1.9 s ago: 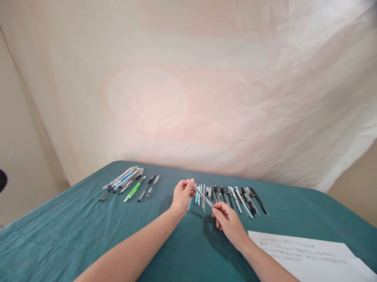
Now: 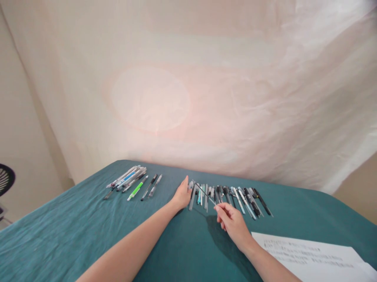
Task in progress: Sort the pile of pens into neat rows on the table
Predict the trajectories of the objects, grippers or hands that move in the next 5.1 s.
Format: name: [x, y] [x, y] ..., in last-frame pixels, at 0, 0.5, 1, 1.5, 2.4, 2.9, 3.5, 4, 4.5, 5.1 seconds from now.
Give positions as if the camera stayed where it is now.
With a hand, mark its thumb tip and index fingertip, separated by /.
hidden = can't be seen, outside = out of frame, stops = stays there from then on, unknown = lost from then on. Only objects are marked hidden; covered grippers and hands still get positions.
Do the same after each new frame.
thin black ink refill: [206, 194] [207, 191] [184, 186] [185, 187] [187, 189] [187, 192] [186, 195] stops
bunch of white, gray and blue pens: [131, 179] [131, 179] [131, 179] [131, 179] [131, 179] [131, 179] [131, 179] [130, 179] [141, 180] [143, 180]
left hand: [193, 190]/[190, 178] [204, 186]/[205, 188] [190, 183]/[190, 184] [190, 188]/[190, 188] [190, 186]/[193, 186] [191, 187]/[191, 187] [168, 182]/[168, 179] [136, 179]/[131, 172] [140, 185]/[138, 182] [149, 184]/[146, 182]

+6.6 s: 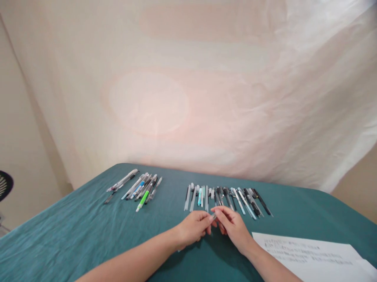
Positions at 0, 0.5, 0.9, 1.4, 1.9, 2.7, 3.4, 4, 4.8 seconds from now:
white and pale blue pen: [203, 225] [203, 225] [191, 227] [180, 201] [184, 182] [214, 209] [213, 210] [212, 209] [214, 207]
clear pen cap: [214, 215] [215, 216] [213, 213] [195, 192] [193, 189] [188, 185] stops
left hand: [215, 216]/[216, 228] [214, 216]/[209, 233] [212, 214]/[210, 220] [197, 193]/[196, 195] [188, 184]/[186, 186] [213, 190]/[217, 190] [209, 188]/[212, 189] [206, 186]/[208, 186] [206, 187]/[207, 188]
right hand: [217, 212]/[213, 215] [217, 210]/[216, 219] [220, 207]/[215, 211] [219, 208]/[216, 215] [220, 207]/[215, 213] [214, 214]/[209, 225] [213, 215]/[213, 224] [215, 213]/[211, 219] [215, 212]/[216, 220]

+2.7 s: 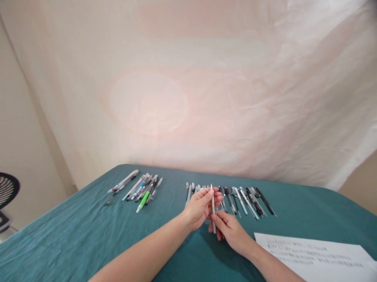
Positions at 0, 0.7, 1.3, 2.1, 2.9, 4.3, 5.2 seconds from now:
black ink refill with tip: hidden hidden hidden hidden hidden [195, 183] [181, 182]
left hand: [212, 190]/[216, 189] [208, 188]/[211, 189] [205, 186]/[208, 186] [205, 187]/[207, 188] [206, 188]/[207, 189] [187, 174]/[189, 172] [174, 168]/[175, 168]
right hand: [213, 215]/[209, 225] [212, 216]/[213, 225] [215, 213]/[211, 219] [215, 213]/[216, 220] [216, 210]/[216, 217] [215, 211]/[216, 219] [215, 213]/[215, 220]

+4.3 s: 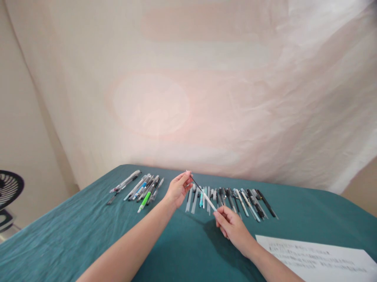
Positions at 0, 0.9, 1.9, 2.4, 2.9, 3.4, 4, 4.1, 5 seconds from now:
white and pale blue pen: [214, 208] [214, 209] [219, 212] [218, 214] [218, 215] [220, 209] [206, 196] [199, 191] [181, 198]
black ink refill with tip: [196, 184] [183, 182] [213, 201] [215, 208] [215, 208] [209, 198] [203, 188] [197, 182] hidden
left hand: [189, 175]/[191, 173] [175, 168]/[176, 168] [207, 189]/[209, 192] [188, 189]/[186, 191] [189, 191]/[187, 195] [218, 208]/[220, 205] [206, 188]/[209, 192] [200, 184]/[202, 188] [184, 190]/[182, 188]
right hand: [217, 212]/[218, 220] [216, 214]/[217, 221] [215, 215]/[215, 226] [214, 216]/[215, 227] [215, 216]/[215, 226] [218, 212]/[216, 225] [215, 214]/[212, 225] stops

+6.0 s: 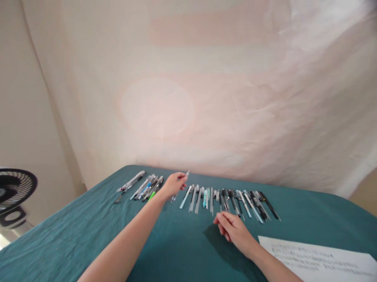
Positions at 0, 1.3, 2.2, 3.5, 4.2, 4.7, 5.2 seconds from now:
clear retractable pen: [180, 185] [214, 238] [223, 226] [224, 227] [225, 231] [226, 232] [225, 234]
frosted pen grip section: hidden [213, 216] [213, 213] [213, 213] [212, 213] [211, 213] [207, 210]
left hand: [187, 178]/[187, 179] [212, 214]/[217, 216] [209, 209]/[214, 206] [212, 211]/[218, 207] [212, 212]/[211, 214] [212, 212]/[210, 213] [209, 209]/[207, 211]
right hand: [219, 215]/[216, 226] [269, 262]/[273, 267] [226, 225]/[220, 238] [227, 224]/[222, 236] [225, 227]/[222, 236] [222, 229]/[221, 235] [221, 231]/[222, 236]

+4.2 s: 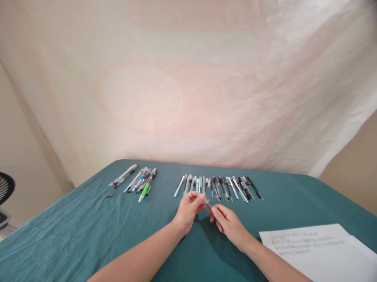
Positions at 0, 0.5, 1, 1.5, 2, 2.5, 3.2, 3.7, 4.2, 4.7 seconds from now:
clear retractable pen: [213, 210] [214, 211] [214, 213] [215, 213] [216, 214] [217, 215] [217, 216] [216, 223] [204, 224] [200, 231]
frosted pen grip section: [202, 197] [201, 197] [198, 195] [195, 191] [176, 192] [167, 209] [168, 206] [168, 206] [168, 206] hidden
black ink refill with clear end: hidden hidden [206, 204] [206, 204] [207, 203] [209, 204] [208, 206] [203, 203] [190, 198] [187, 205]
left hand: [203, 197]/[202, 199] [203, 196]/[201, 198] [200, 194]/[198, 196] [192, 186]/[192, 188] [185, 183]/[183, 188] [174, 207]/[169, 207] [206, 200]/[206, 201] [201, 196]/[201, 198] [177, 195]/[175, 198] [178, 203]/[174, 204]
right hand: [214, 208]/[211, 216] [212, 210]/[211, 215] [211, 212]/[212, 216] [211, 211]/[206, 209] [212, 211]/[207, 207] [212, 211]/[208, 206] [213, 211]/[208, 207] [206, 207]/[205, 213] [194, 202]/[193, 209] [189, 209]/[191, 217]

